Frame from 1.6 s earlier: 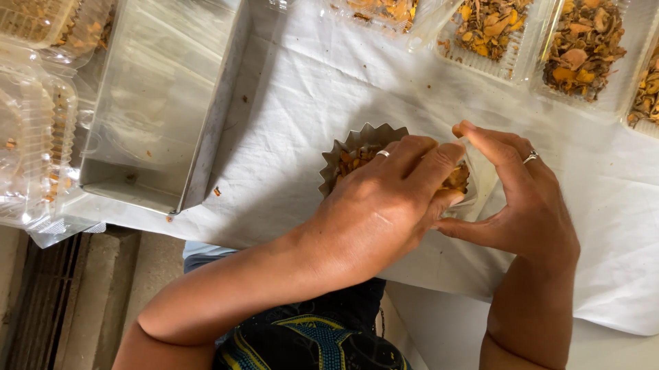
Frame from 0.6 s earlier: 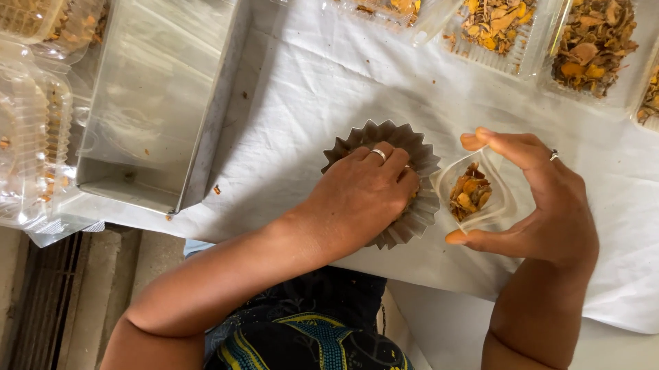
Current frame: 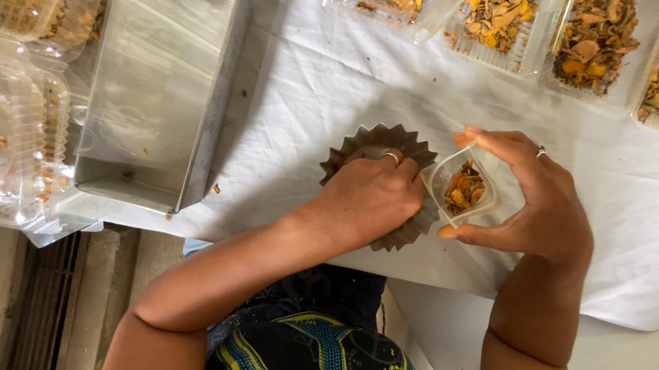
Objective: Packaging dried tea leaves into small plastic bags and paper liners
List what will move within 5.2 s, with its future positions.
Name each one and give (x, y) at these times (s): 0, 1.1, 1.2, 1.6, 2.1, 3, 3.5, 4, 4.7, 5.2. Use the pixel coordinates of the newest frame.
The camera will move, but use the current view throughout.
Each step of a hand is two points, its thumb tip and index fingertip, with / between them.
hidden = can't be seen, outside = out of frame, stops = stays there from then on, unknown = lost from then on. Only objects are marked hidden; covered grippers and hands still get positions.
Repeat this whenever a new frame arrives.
small clear plastic bag: (465, 186) (477, 188) (476, 188) (459, 192) (498, 192) (459, 189) stops
left hand: (393, 185)/(398, 194) (428, 202)/(468, 211) (422, 215)/(473, 213) (385, 206)/(456, 200) (360, 203)/(393, 179) (365, 182)/(376, 192) (340, 183)/(385, 184) (428, 191)/(444, 163) (426, 219)/(447, 187) (461, 270)/(439, 189)
right hand: (441, 237)/(478, 132) (434, 224)/(459, 141) (434, 226)/(460, 138) (438, 247)/(464, 142) (471, 255)/(520, 138) (436, 245)/(469, 135) (435, 239)/(462, 135) (430, 235)/(470, 136) (433, 234)/(469, 133) (434, 237)/(476, 139)

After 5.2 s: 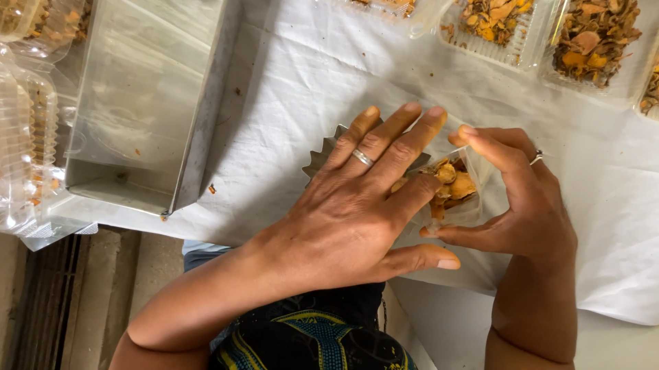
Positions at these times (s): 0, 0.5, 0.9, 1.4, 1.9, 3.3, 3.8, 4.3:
small clear plastic bag: (455, 188) (462, 191) (487, 173) (468, 172) (466, 173) (456, 183) (477, 171) (491, 154)
left hand: (457, 269)/(435, 188) (454, 288)/(457, 193) (367, 188)/(390, 177) (381, 170)/(388, 173) (371, 183)/(382, 186) (421, 192)/(438, 177) (431, 219)/(458, 184) (315, 169)/(332, 138)
right hand: (431, 235)/(472, 136) (425, 233)/(483, 134) (450, 225)/(530, 105) (439, 217)/(502, 108) (436, 216)/(500, 110) (419, 212)/(491, 128) (434, 208)/(516, 114) (443, 197)/(543, 92)

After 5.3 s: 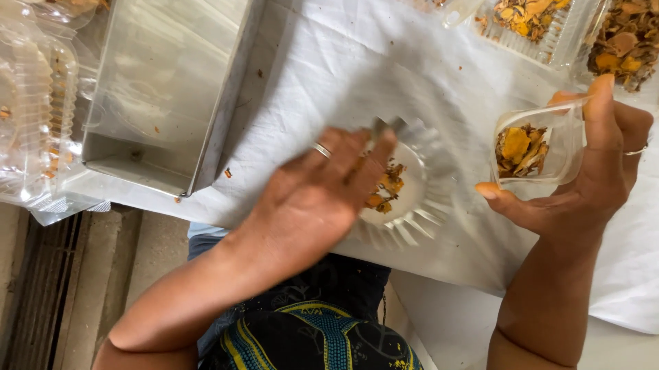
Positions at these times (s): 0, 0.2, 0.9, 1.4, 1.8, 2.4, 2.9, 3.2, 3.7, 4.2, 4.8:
small clear plastic bag: (535, 147) (529, 147) (510, 152) (501, 157) (502, 171) (494, 174) (500, 175) (494, 177) (514, 166) stops
fluted round metal tin: (393, 182) (405, 196) (413, 193) stops
left hand: (357, 171)/(380, 133) (373, 169)/(391, 146) (382, 191)/(396, 195) (393, 201)/(406, 200) (497, 182)/(496, 158) (495, 227)/(459, 199) (502, 190)/(490, 191) (481, 182)/(469, 179) (408, 184)/(439, 185) (402, 183)/(409, 197) (409, 192)/(414, 200)
right hand: (477, 186)/(604, 84) (471, 186)/(594, 84) (458, 190)/(572, 90) (454, 194)/(559, 99) (453, 192)/(543, 121) (447, 208)/(550, 122) (451, 193)/(549, 125) (447, 208)/(547, 128) (459, 199)/(584, 114) (457, 199)/(576, 113) (456, 199)/(573, 112)

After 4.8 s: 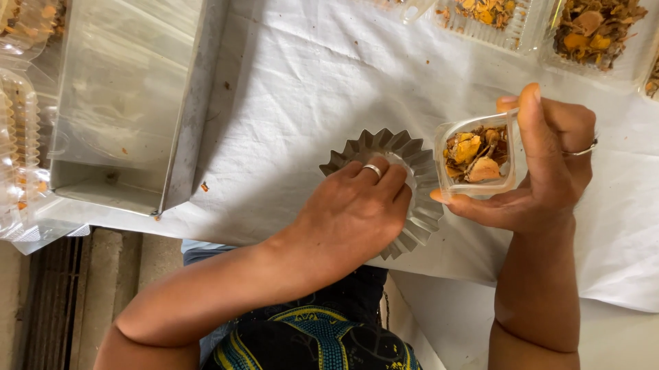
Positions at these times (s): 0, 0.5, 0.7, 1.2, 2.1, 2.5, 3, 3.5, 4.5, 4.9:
small clear plastic bag: (478, 156) (471, 158) (471, 158) (499, 160) (474, 165) (474, 164) (475, 163) stops
left hand: (385, 191)/(391, 199) (367, 199)/(383, 210) (367, 196)/(385, 203) (497, 183)/(500, 170) (379, 178)/(375, 146) (370, 192)/(360, 194) (351, 203)/(384, 187) (353, 191)/(376, 187) (386, 198)/(391, 208) (368, 198)/(387, 188)
right hand: (432, 195)/(530, 99) (426, 193)/(521, 103) (426, 196)/(520, 104) (458, 171)/(521, 100) (437, 209)/(524, 108) (438, 209)/(522, 106) (437, 209)/(521, 105) (437, 209)/(518, 105) (433, 205)/(519, 102) (432, 206)/(517, 102)

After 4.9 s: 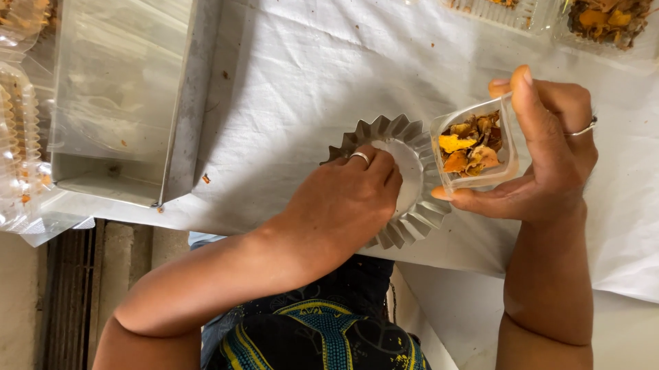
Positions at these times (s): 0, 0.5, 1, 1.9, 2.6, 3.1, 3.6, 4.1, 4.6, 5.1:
small clear plastic bag: (475, 145) (472, 145) (474, 144) (478, 144) (484, 138) (483, 140) (478, 137) (476, 139) (498, 134) (546, 161)
left hand: (370, 187)/(389, 176) (379, 186)/(396, 194) (368, 184)/(396, 194) (402, 148)/(445, 129) (366, 186)/(380, 184) (371, 180)/(394, 177) (388, 185)/(401, 194) (371, 190)/(401, 188) (443, 165)/(487, 164) (477, 193)/(500, 147)
right hand: (435, 194)/(523, 82) (432, 191)/(524, 81) (434, 192)/(525, 81) (440, 193)/(529, 80) (440, 189)/(533, 73) (436, 186)/(534, 73) (435, 184)/(530, 74) (438, 188)/(532, 76) (439, 165)/(524, 82) (534, 222)/(600, 107)

